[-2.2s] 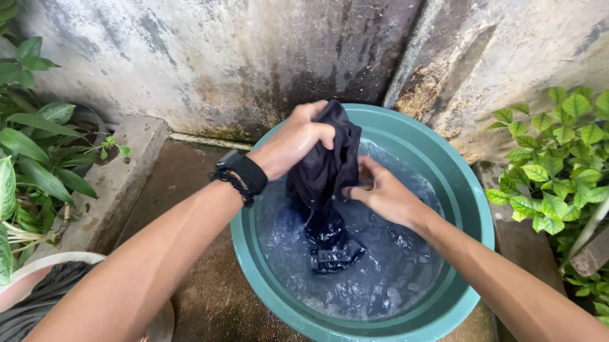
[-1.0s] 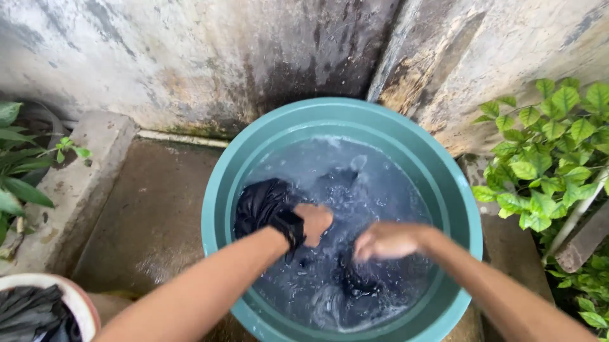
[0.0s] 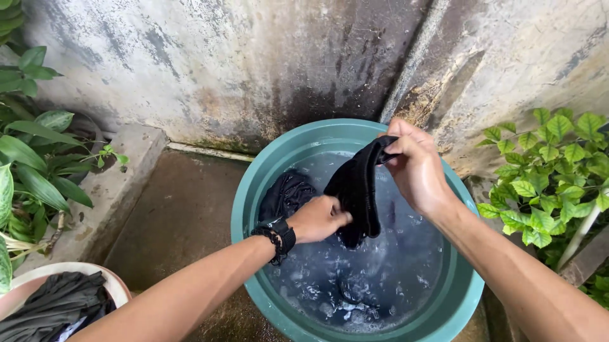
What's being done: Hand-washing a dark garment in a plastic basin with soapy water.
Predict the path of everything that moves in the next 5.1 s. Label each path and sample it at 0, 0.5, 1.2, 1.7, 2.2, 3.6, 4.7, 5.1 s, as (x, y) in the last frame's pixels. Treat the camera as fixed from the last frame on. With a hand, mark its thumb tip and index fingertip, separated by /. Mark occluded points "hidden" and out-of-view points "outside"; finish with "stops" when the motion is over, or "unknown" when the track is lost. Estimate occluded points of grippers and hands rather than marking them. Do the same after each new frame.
black elastic-waist shorts: (358, 193) (368, 162) (349, 193) (352, 191) (399, 225) (361, 192) (373, 159) (405, 177)
left hand: (351, 220)/(337, 222) (329, 172)/(322, 167) (369, 131)/(356, 142) (486, 217)/(473, 223) (580, 305)/(566, 297) (296, 128)/(287, 145) (314, 210)/(304, 224) (319, 160)/(320, 164)
right hand: (388, 147)/(396, 148) (453, 110)/(455, 106) (400, 155)/(393, 160) (359, 179)/(348, 176) (347, 193)/(338, 189) (374, 183)/(364, 175) (458, 77)/(411, 90) (499, 114)/(474, 121)

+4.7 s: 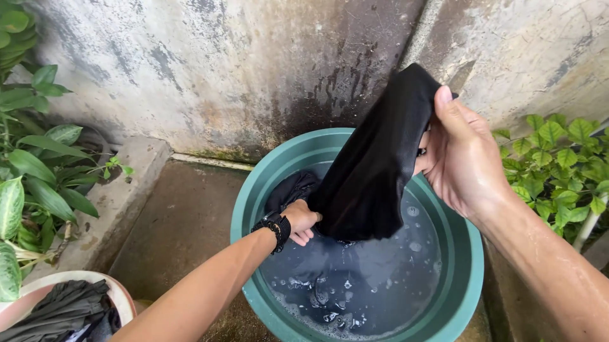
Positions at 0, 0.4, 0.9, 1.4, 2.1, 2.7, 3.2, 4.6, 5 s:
black elastic-waist shorts: (373, 166) (405, 184) (355, 205) (356, 216) (370, 209) (343, 191) (363, 199) (367, 174) (395, 165)
left hand: (317, 216)/(308, 230) (322, 168)/(323, 171) (374, 160)/(372, 168) (466, 238)/(450, 248) (481, 242)/(465, 251) (255, 139)/(255, 150) (372, 113)/(361, 117) (293, 122)/(301, 124) (326, 104)/(323, 90)
right hand: (448, 89)/(405, 101) (493, 122)/(469, 129) (364, 187)/(350, 194) (344, 180)/(331, 182) (340, 175)/(333, 175) (432, 162)/(434, 159) (368, 153)/(394, 128) (446, 144)/(441, 140) (521, 70)/(516, 83)

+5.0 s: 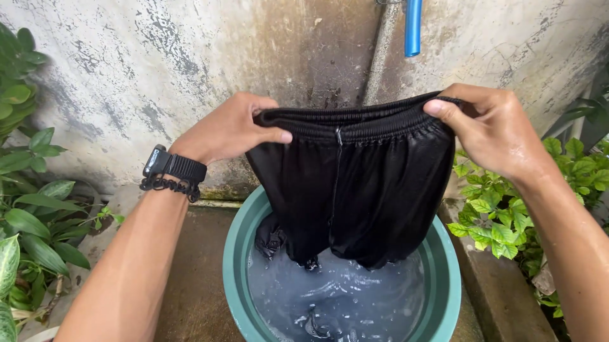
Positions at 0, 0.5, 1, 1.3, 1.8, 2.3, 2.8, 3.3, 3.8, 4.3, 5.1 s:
black elastic-waist shorts: (350, 185) (358, 173) (335, 263) (336, 281) (349, 239) (361, 148) (356, 232) (332, 257) (343, 245) (340, 194) (329, 247)
left hand: (290, 141)/(289, 130) (309, 110)/(297, 104) (295, 261)/(298, 257) (303, 266)/(304, 262) (306, 207)/(305, 203) (286, 107)/(284, 94) (312, 225)/(314, 220) (301, 262)/(308, 253) (304, 231)/(308, 228) (263, 133)/(272, 124) (299, 259)/(303, 256)
right hand: (429, 108)/(432, 117) (409, 128)/(419, 98) (350, 256)/(350, 247) (359, 264)/(357, 262) (371, 214)/(372, 208) (432, 118)/(437, 102) (369, 216)/(371, 208) (364, 267)/(362, 264) (355, 247)/(356, 237) (393, 146)/(400, 137) (355, 255)/(356, 245)

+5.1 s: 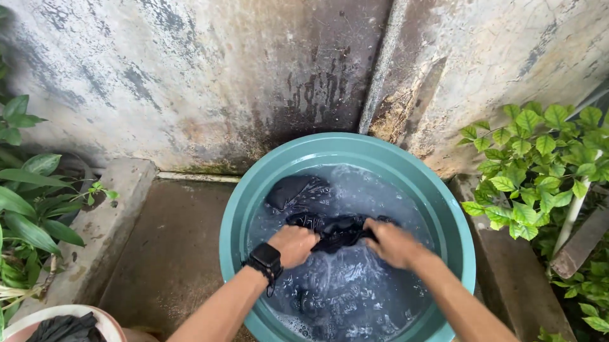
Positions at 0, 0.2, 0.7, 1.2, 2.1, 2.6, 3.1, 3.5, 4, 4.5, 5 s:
black elastic-waist shorts: (338, 233) (334, 237) (352, 226) (340, 225) (364, 218) (371, 222) (345, 231) (347, 231) (340, 195) (326, 203) (353, 220)
left hand: (305, 245)/(309, 242) (300, 256)/(304, 253) (306, 209)/(301, 212) (366, 177)/(365, 170) (318, 199)/(326, 203) (316, 220)/(332, 227) (330, 205)/(355, 202) (325, 206)/(343, 203) (324, 199)/(345, 195) (317, 198)/(340, 192) (330, 201)/(349, 195)
right hand: (366, 241)/(368, 230) (368, 252)/(362, 238) (387, 215)/(386, 215) (369, 204)/(375, 167) (420, 164)/(401, 169) (432, 166)/(408, 170) (352, 191)/(365, 204) (344, 182)/(358, 196) (326, 211)/(346, 221) (326, 210)/(342, 218) (351, 178)/(361, 188)

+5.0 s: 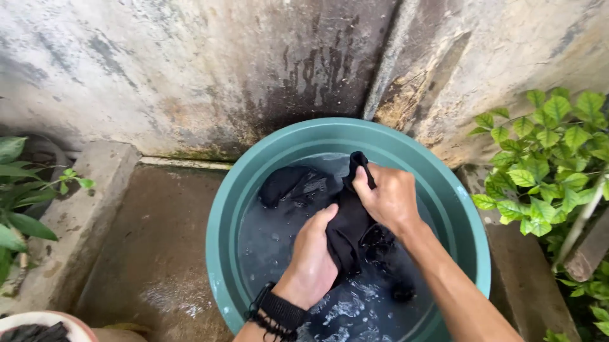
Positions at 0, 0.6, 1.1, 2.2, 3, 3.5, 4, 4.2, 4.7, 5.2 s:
black elastic-waist shorts: (352, 226) (323, 203) (340, 230) (341, 226) (345, 230) (350, 214) (358, 230) (363, 231) (334, 233) (348, 209)
left hand: (326, 205)/(348, 198) (315, 200)/(340, 193) (320, 202)/(345, 198) (323, 197)/(351, 187) (319, 199)/(347, 196) (314, 200)/(316, 200) (357, 246)/(344, 231) (331, 248)/(321, 243) (317, 194)/(333, 200) (316, 174)/(336, 181)
right hand: (350, 179)/(361, 190) (325, 217)/(342, 226) (337, 191)/(353, 203) (338, 195)/(356, 206) (342, 192)/(358, 202) (384, 183)/(390, 183) (366, 233)/(370, 232) (385, 206)/(375, 208) (355, 188)/(365, 217) (383, 174)/(386, 204)

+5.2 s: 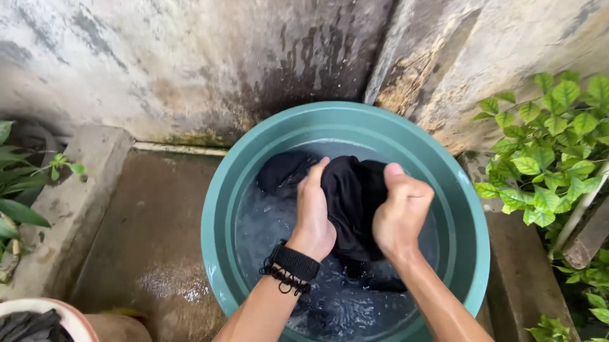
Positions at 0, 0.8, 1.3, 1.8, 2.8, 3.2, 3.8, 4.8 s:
black elastic-waist shorts: (354, 204) (340, 234) (336, 241) (338, 240) (335, 241) (342, 200) (337, 235) (341, 239)
left hand: (323, 168)/(343, 175) (324, 186)/(338, 193) (323, 186)/(337, 188) (325, 187)/(332, 182) (320, 183)/(329, 194) (323, 184)/(334, 182) (322, 183)/(335, 184) (329, 182)/(344, 188)
right hand: (393, 170)/(394, 201) (334, 199)/(348, 220) (329, 205)/(347, 226) (336, 195)/(351, 216) (332, 199)/(349, 219) (326, 216)/(342, 229) (338, 193)/(351, 210) (335, 203)/(352, 222)

